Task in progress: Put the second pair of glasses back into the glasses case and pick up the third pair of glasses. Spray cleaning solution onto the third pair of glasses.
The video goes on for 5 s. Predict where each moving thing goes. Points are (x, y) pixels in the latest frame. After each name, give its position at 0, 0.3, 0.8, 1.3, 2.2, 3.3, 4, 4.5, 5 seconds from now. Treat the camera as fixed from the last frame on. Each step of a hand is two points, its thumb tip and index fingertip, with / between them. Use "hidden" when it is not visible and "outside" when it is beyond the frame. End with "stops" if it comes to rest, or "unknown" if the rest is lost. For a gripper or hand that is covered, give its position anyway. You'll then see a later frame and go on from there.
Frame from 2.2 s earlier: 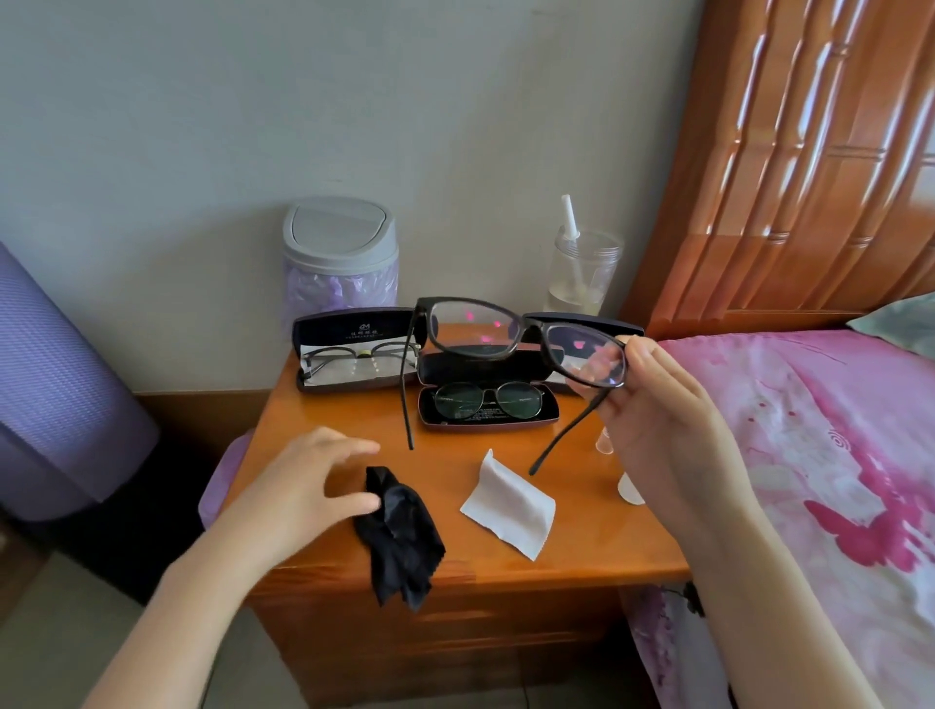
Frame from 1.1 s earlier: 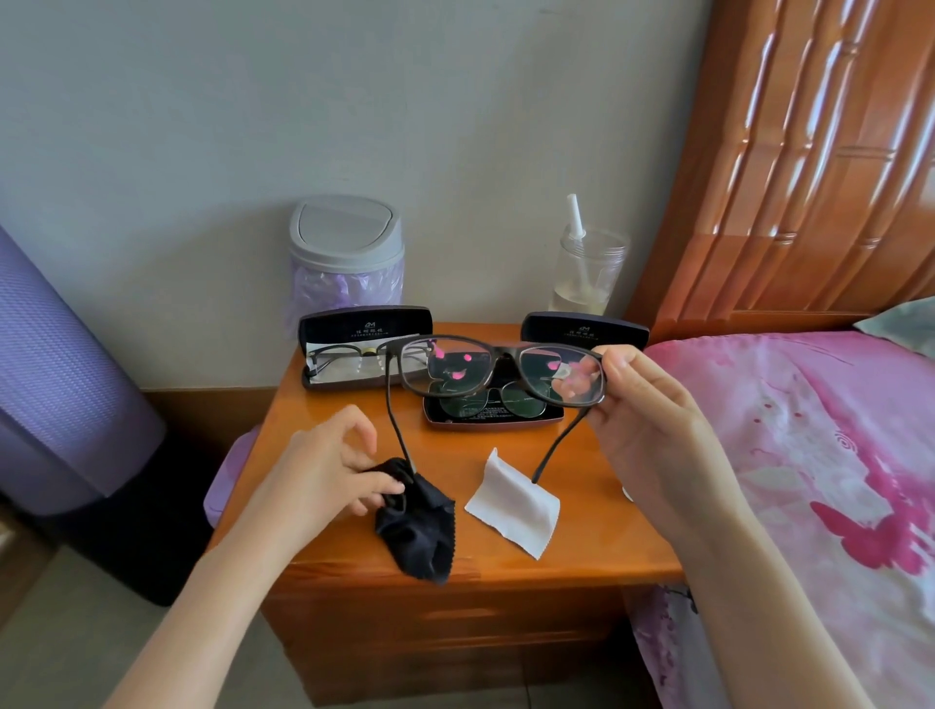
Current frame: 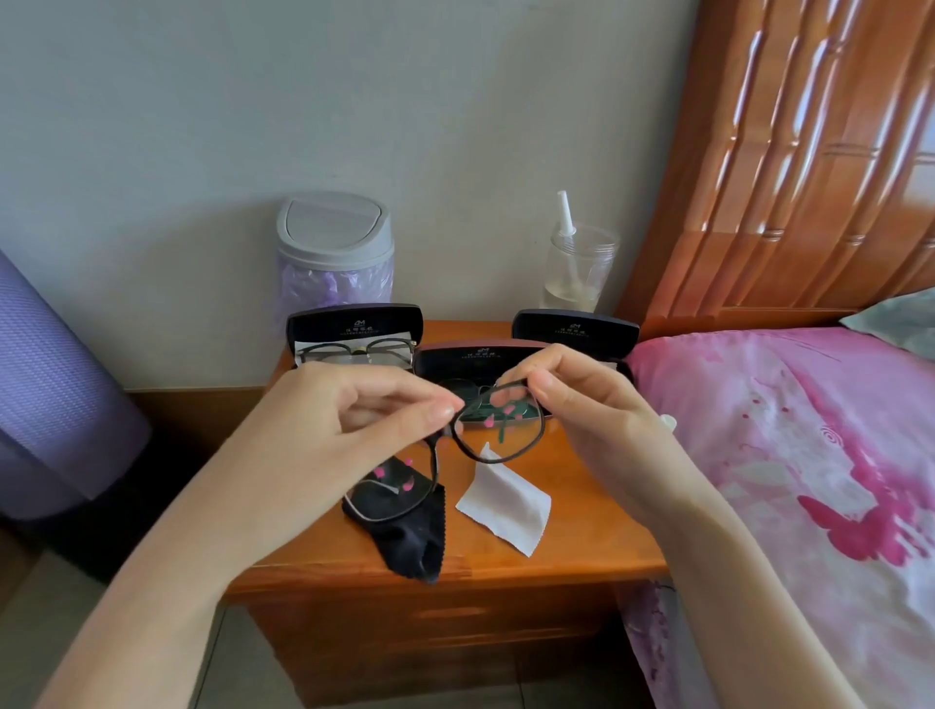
black-framed glasses: (446, 427) (441, 430) (430, 412) (400, 375) (437, 409) (452, 417) (430, 400) (411, 389) (405, 385)
small white spray bottle: (668, 424) (668, 424) (668, 424) (642, 457) (576, 420) (538, 405) (513, 442) (497, 462) (493, 468)
left hand: (462, 407)/(481, 398) (454, 413)/(464, 417) (433, 400)/(452, 415) (394, 372)/(414, 368) (431, 409)/(462, 401) (447, 420)/(476, 413) (422, 403)/(449, 389) (399, 390)/(422, 369) (394, 386)/(420, 368)
right hand: (529, 376)/(503, 397) (517, 356)/(494, 381) (616, 325)/(595, 297) (633, 468)/(647, 438) (574, 387)/(543, 321) (501, 416)/(501, 338) (484, 462)/(472, 377) (475, 480)/(459, 397) (467, 481)/(451, 408)

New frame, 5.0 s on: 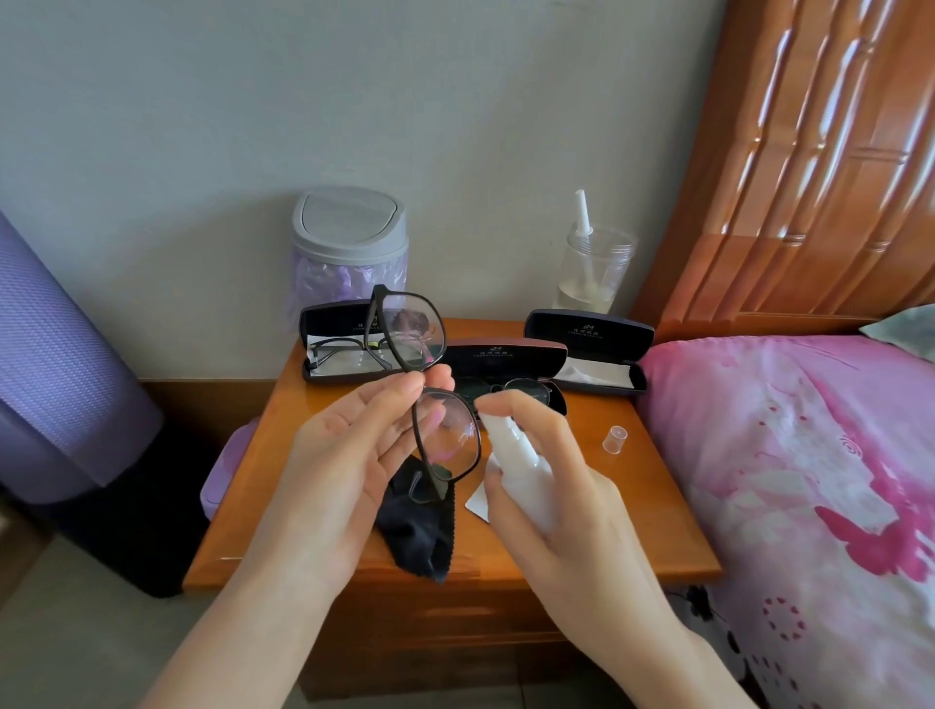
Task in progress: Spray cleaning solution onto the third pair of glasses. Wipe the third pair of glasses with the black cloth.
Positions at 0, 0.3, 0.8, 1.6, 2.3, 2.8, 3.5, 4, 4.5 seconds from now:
black-framed glasses: (421, 382) (409, 377) (378, 367) (339, 355) (344, 351) (358, 360) (405, 369) (417, 370) (418, 372)
black cleaning cloth: (416, 522) (416, 522) (416, 522) (385, 497) (439, 483) (453, 439) (397, 443) (407, 445) (417, 442)
small white spray bottle: (520, 468) (616, 426) (620, 459) (607, 461) stops
left hand: (411, 382)/(436, 364) (393, 381)/(421, 360) (356, 372)/(377, 367) (326, 356)/(350, 336) (322, 354)/(346, 335) (337, 361)/(359, 342) (395, 382)/(419, 367) (407, 390)/(427, 367) (401, 409)/(414, 378)
right hand: (482, 480)/(469, 406) (596, 424)/(628, 340) (602, 457)/(632, 376) (368, 532)/(381, 475) (466, 421)/(456, 433) (485, 392)/(466, 402) (409, 439)/(401, 426) (431, 420)/(407, 419) (432, 417)/(418, 412)

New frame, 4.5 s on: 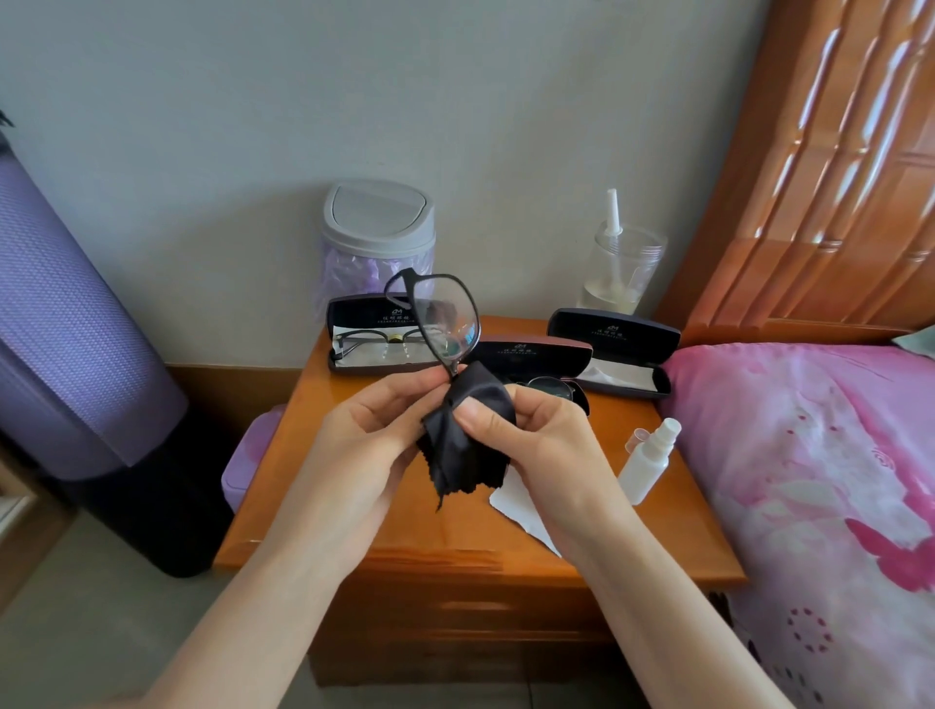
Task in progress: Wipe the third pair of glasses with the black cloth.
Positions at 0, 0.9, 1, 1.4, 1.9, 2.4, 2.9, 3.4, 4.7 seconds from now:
black cleaning cloth: (466, 433) (462, 429) (464, 437) (465, 434) (441, 452) (453, 436) (449, 449) (459, 445) (461, 451)
left hand: (434, 402)/(448, 371) (439, 389)/(464, 366) (439, 386)/(474, 374) (449, 402)/(467, 373) (432, 368)/(447, 385) (431, 377)/(450, 372) (449, 387)/(480, 375) (453, 389)/(489, 388) (444, 392)/(480, 377)
right hand: (467, 410)/(448, 405) (467, 434)/(458, 403) (465, 425)/(455, 400) (458, 424)/(449, 403) (432, 437)/(417, 426) (467, 420)/(446, 400) (462, 415)/(441, 418) (477, 422)/(446, 423) (453, 414)/(437, 409)

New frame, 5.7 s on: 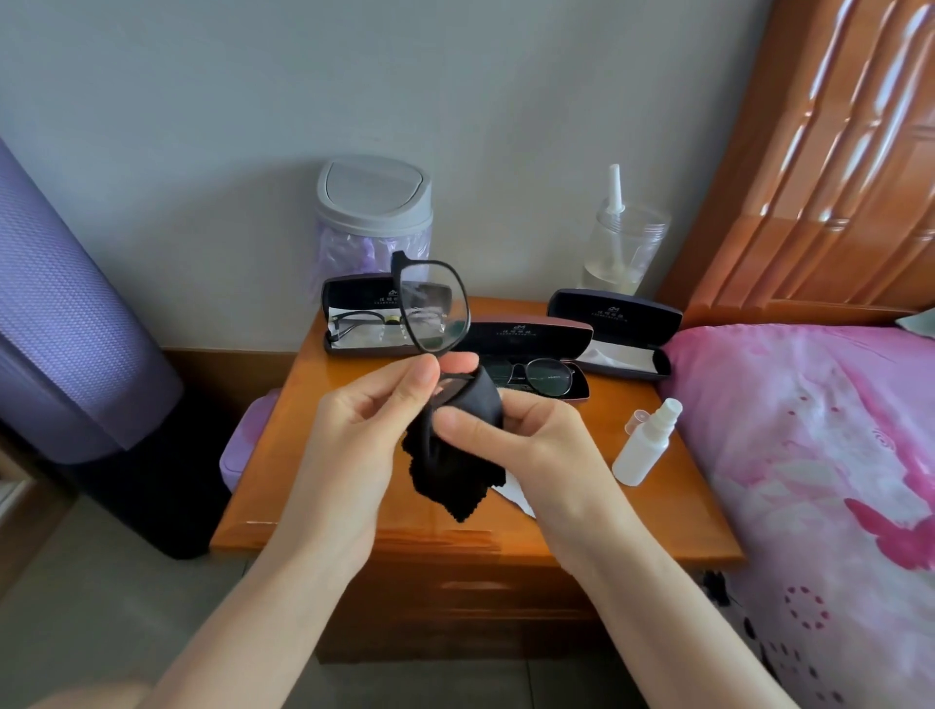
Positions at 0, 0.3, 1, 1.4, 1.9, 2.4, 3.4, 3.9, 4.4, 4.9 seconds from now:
black-framed glasses: (440, 357) (434, 353) (428, 355) (424, 356) (462, 396) (478, 400) (459, 398) (466, 401) (469, 413) (465, 388)
black cleaning cloth: (457, 446) (458, 448) (466, 457) (519, 420) (509, 372) (520, 388) (493, 385) (501, 379) (501, 383) (503, 375)
left hand: (428, 365)/(470, 358) (426, 358)/(472, 358) (419, 364)/(466, 359) (410, 350)/(457, 356) (461, 380)/(500, 399) (484, 398)/(505, 393) (469, 390)/(458, 382) (473, 398)/(474, 367) (485, 409)/(489, 396) (452, 361)/(441, 353)
right hand: (439, 418)/(428, 405) (441, 445)/(434, 432) (475, 414)/(446, 420) (525, 395)/(500, 393) (513, 344)/(485, 342) (495, 366)/(484, 356) (481, 393)/(465, 362) (483, 361)/(476, 353) (487, 368)/(470, 365) (524, 344)/(482, 347)

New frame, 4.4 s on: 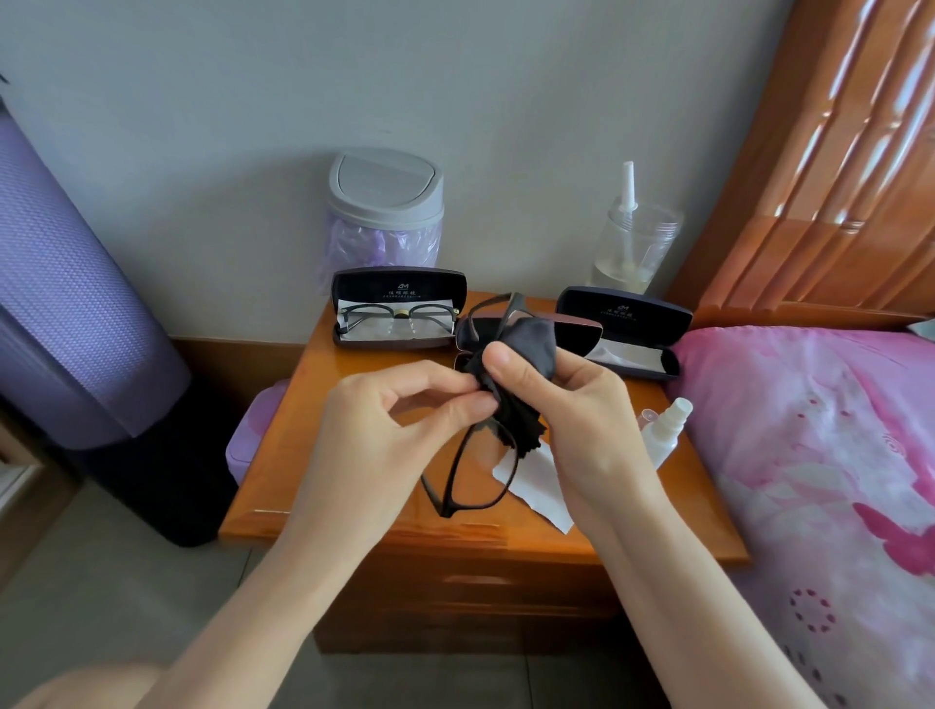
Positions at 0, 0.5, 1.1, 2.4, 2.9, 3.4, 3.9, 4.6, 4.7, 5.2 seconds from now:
black-framed glasses: (482, 406) (478, 381) (477, 394) (474, 392) (473, 392) (476, 389) (478, 394) (483, 393) stops
black cleaning cloth: (514, 377) (517, 369) (513, 376) (521, 376) (512, 381) (524, 384) (522, 380) (528, 378) stops
left hand: (499, 403)/(503, 389) (467, 354)/(455, 346) (485, 384)/(490, 369) (476, 389)/(480, 368) (469, 384)/(469, 363) (473, 383)/(479, 364) (478, 388)/(484, 364) (477, 394)/(480, 368) (483, 396)/(485, 372) (486, 392)/(492, 368)
right hand: (501, 362)/(482, 359) (538, 338)/(494, 341) (499, 366)/(487, 344) (509, 351)/(497, 338) (486, 371)/(478, 357) (493, 383)/(499, 364) (491, 374)/(490, 354) (491, 384)/(490, 361) (498, 387)/(498, 364) (505, 359)/(497, 345)

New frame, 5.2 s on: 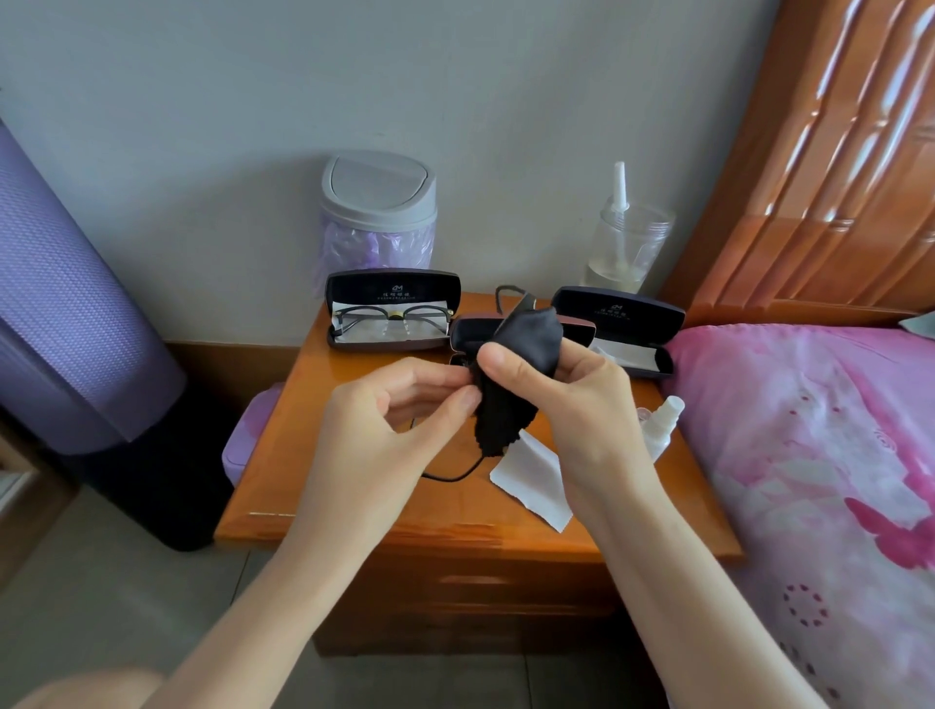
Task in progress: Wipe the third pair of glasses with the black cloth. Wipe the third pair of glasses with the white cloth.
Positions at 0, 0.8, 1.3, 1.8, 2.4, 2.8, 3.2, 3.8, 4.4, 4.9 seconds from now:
black-framed glasses: (478, 395) (438, 365) (408, 347) (427, 349) (454, 361) (450, 359) (444, 357) (458, 356) (463, 363) (474, 365)
black cleaning cloth: (516, 374) (496, 394) (431, 494) stops
white cleaning cloth: (530, 479) (530, 479) (530, 479) (512, 458) (497, 418) (471, 430) (458, 418) (451, 441) (468, 439) (473, 433)
left hand: (477, 392)/(483, 369) (427, 354)/(435, 339) (392, 339)/(401, 325) (411, 351)/(428, 334) (450, 375)/(457, 341) (448, 372)/(460, 343) (442, 365)/(453, 336) (448, 375)/(460, 342) (458, 392)/(457, 351) (461, 376)/(478, 352)
right hand: (495, 359)/(488, 345) (498, 366)/(478, 362) (413, 456)/(440, 402) (504, 469)/(509, 453) (536, 365)/(524, 376) (476, 394)/(467, 388) (502, 378)/(463, 379) (465, 411)/(444, 404) (473, 400)/(456, 406) (472, 403)/(453, 400)

